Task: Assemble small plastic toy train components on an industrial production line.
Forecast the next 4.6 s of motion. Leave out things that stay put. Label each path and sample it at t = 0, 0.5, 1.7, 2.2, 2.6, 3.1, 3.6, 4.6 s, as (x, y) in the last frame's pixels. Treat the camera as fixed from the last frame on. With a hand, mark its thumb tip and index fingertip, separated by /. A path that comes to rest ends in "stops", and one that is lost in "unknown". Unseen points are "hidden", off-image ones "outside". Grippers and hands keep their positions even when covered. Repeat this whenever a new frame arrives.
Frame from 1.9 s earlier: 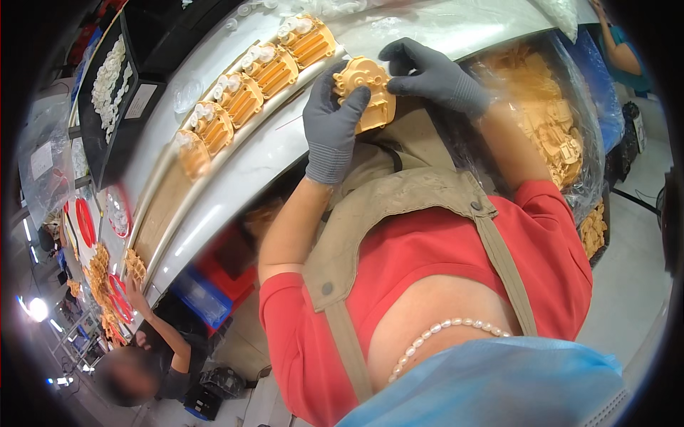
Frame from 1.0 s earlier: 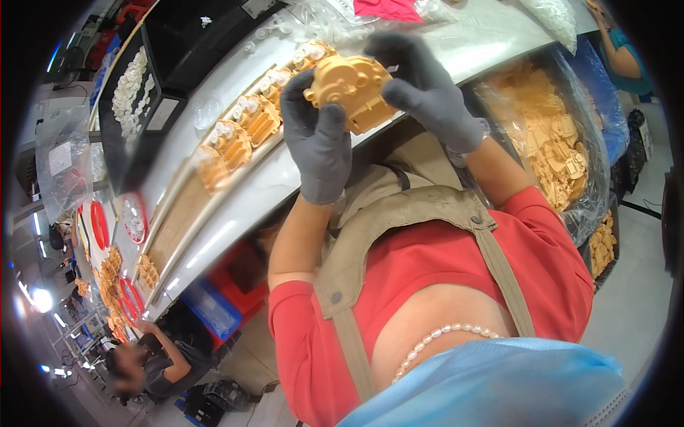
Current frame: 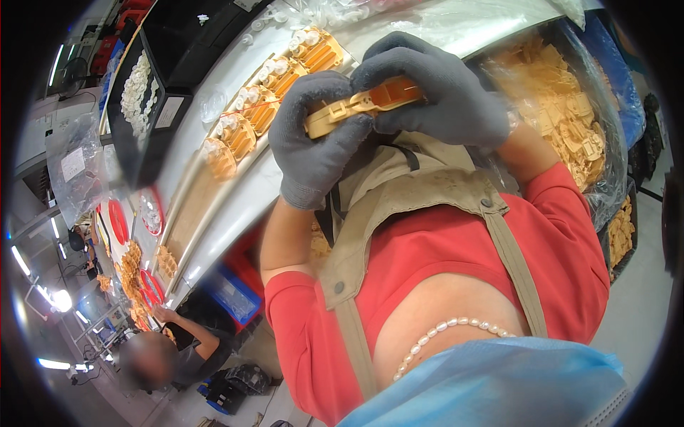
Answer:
orange plastic gearbox with cover: (361, 106) (346, 82) hidden hidden hidden hidden hidden hidden
orange housing with white gears: (219, 158) (219, 158) (213, 164) (194, 180) (215, 142) (338, 102) (356, 96) (394, 84)
orange plastic cover: hidden hidden hidden hidden hidden hidden (525, 87) (509, 48)
left hand: (366, 116)/(345, 85) (354, 94)/(313, 51) (206, 166)/(203, 158) (190, 182)/(198, 172) (205, 152)/(221, 123) (345, 116)/(337, 97) (342, 100)/(350, 77) (361, 66)/(379, 52)
right hand: (386, 115)/(362, 74) (370, 92)/(348, 50) (548, 81)/(549, 77) (524, 92)/(522, 80) (518, 87)/(526, 86) (516, 84)/(529, 74) (519, 93)/(521, 79) (522, 44)/(510, 32)

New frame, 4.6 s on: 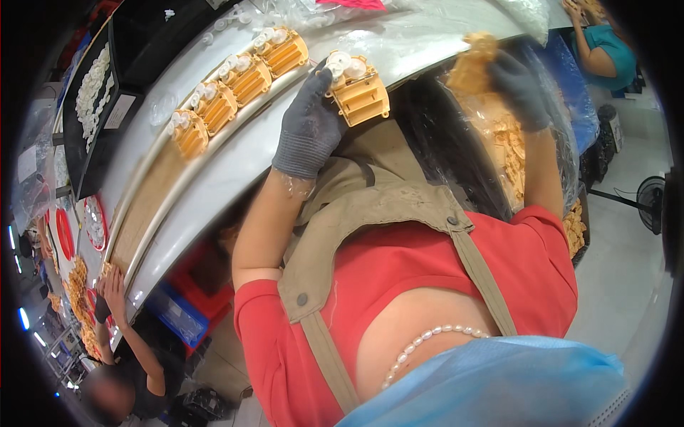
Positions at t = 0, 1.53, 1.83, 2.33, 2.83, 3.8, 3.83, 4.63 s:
orange housing with white gears: (357, 91) (333, 88) (281, 85) (301, 21) outside hidden hidden hidden
orange housing with white gears: (189, 133) (189, 133) (189, 133) (189, 133) (189, 133) (196, 126) (195, 129) (195, 160)
orange plastic cover: (473, 64) (335, 86) (279, 85) (301, 21) outside hidden hidden hidden
orange plastic cover: hidden hidden hidden hidden hidden (545, 123) (545, 123) (294, 116)
left hand: (325, 71)/(343, 59) (336, 96)/(314, 64) (284, 90)/(252, 50) (266, 84)/(231, 58) (167, 150)/(154, 147) (191, 139)/(189, 129) (189, 139)/(189, 129) (188, 148)/(196, 130)
right hand: (487, 61)/(475, 50) (346, 34)/(334, 46) (310, 102)/(308, 57) (331, 35)/(339, 3) outside (544, 125)/(547, 130) (545, 123)/(547, 128) (307, 97)/(284, 91)

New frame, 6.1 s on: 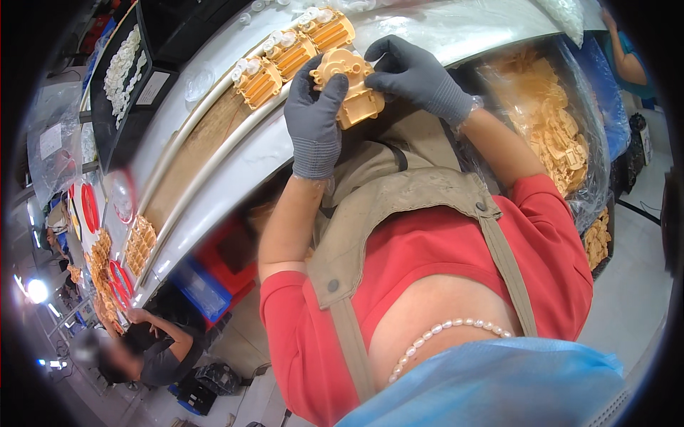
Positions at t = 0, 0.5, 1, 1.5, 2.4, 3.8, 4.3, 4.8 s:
orange housing with white gears: (348, 89) (373, 83) (344, 36) outside hidden hidden hidden hidden
orange housing with white gears: (258, 82) (258, 82) (258, 82) (243, 84) (228, 87) (369, 70) (364, 75) (387, 69)
orange plastic cover: (351, 86) (370, 86) (333, 47) outside hidden hidden hidden hidden
orange plastic cover: hidden hidden hidden hidden hidden (379, 64) (368, 73) (390, 70)
left hand: (340, 74)/(327, 57) (386, 97)/(357, 59) (323, 44)/(294, 14) (316, 48)/(271, 22) (227, 85)/(222, 76) (319, 57)/(356, 39) (355, 63)/(346, 45) (404, 84)/(381, 50)
right hand: (369, 77)/(370, 58) (367, 34)/(363, 43) (370, 40)/(368, 11) outside (564, 111)/(562, 114) (412, 72)/(406, 74) (396, 83)/(397, 81) (395, 31)/(386, 31)

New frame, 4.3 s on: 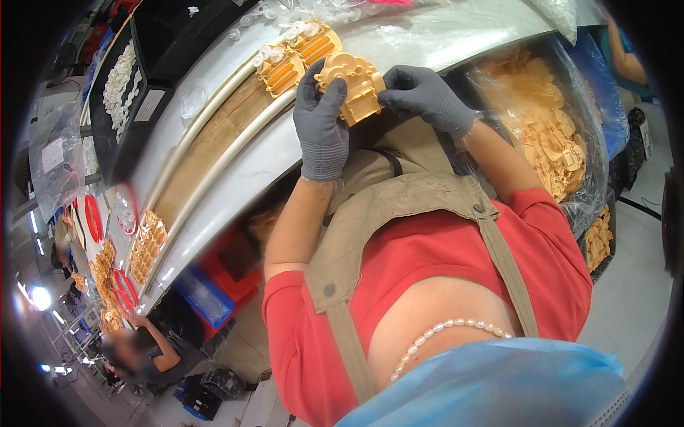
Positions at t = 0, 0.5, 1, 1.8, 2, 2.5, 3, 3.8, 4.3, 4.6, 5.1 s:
orange housing with white gears: (348, 89) (368, 83) (365, 81) (316, 52) (338, 39) hidden hidden hidden hidden hidden hidden
orange housing with white gears: (281, 70) (281, 70) (281, 70) (281, 70) (281, 70) (281, 70) (274, 69) (270, 83) (335, 81) (332, 89) (341, 90)
orange plastic cover: (352, 86) (370, 86) (367, 82) (316, 53) (336, 40) hidden hidden hidden hidden hidden hidden
orange plastic cover: hidden hidden hidden hidden hidden hidden hidden (543, 113) (415, 54) (373, 75) (369, 79)
left hand: (337, 79)/(329, 60) (385, 98)/(361, 64) (382, 97)/(354, 64) (316, 59)/(274, 20) (345, 65)/(312, 34) (268, 71)/(234, 65) (255, 74)/(238, 65) (254, 84)/(270, 71) (288, 68)/(312, 53) (309, 76)/(317, 57) (314, 75)/(329, 56)
right hand: (381, 95)/(383, 92) (370, 46)/(365, 45) (384, 22)/(367, 54) (350, 76)/(346, 33) (359, 70)/(365, 31) outside (549, 76)/(554, 75) (541, 111)/(539, 107) (433, 71)/(418, 71) (395, 99)/(388, 102) (397, 100)/(391, 106)

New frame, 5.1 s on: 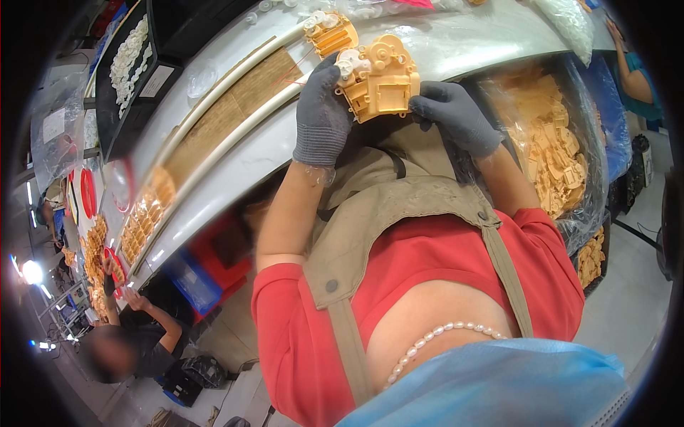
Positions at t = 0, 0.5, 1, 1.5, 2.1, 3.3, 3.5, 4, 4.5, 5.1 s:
orange housing with white gears: (357, 84) (370, 92) (380, 84) (386, 79) (363, 69) hidden hidden hidden hidden hidden
orange housing with white gears: (330, 33) (330, 33) (330, 33) (330, 33) (330, 33) (282, 39) (290, 47) (338, 59) (376, 75) (396, 79)
orange plastic cover: (385, 77) (374, 90) (383, 83) (389, 79) (364, 68) hidden hidden hidden hidden hidden
orange plastic cover: hidden hidden hidden hidden hidden hidden hidden (524, 105) (508, 100) (463, 78)
left hand: (331, 66)/(348, 49) (366, 75)/(360, 55) (384, 85)/(358, 51) (400, 91)/(381, 57) (364, 67)/(333, 31) (267, 43)/(279, 36) (288, 42)/(303, 34) (334, 80)/(329, 59) (364, 88)/(366, 65) (385, 69)/(386, 46)
right hand: (411, 101)/(404, 106) (401, 107)/(405, 113) (413, 49)/(395, 46) (403, 15)/(384, 45) (378, 88)/(376, 41) (576, 90)/(576, 89) (564, 127)/(567, 124) (530, 112)/(535, 110) (508, 108)/(520, 104) (479, 94)/(469, 90)

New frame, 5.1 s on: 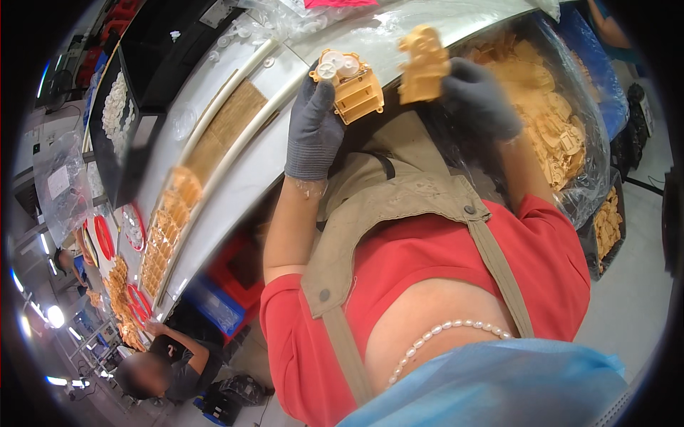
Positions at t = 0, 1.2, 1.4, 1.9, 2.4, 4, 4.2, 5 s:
orange housing with white gears: (348, 85) (349, 87) (347, 81) (308, 63) hidden hidden hidden hidden
orange plastic cover: (423, 65) (353, 88) (349, 81) (308, 63) hidden hidden hidden hidden
left hand: (328, 81)/(332, 55) (369, 100)/(340, 64) (364, 92)/(337, 60) (318, 72)/(289, 45) (265, 107)/(256, 90) (143, 250)/(141, 267) stops
right hand: (442, 77)/(434, 76) (356, 28)/(344, 53) (368, 15)/(349, 42) (335, 83)/(331, 53) outside (210, 205)/(184, 183) (210, 201)/(187, 180) (209, 197)/(187, 178)

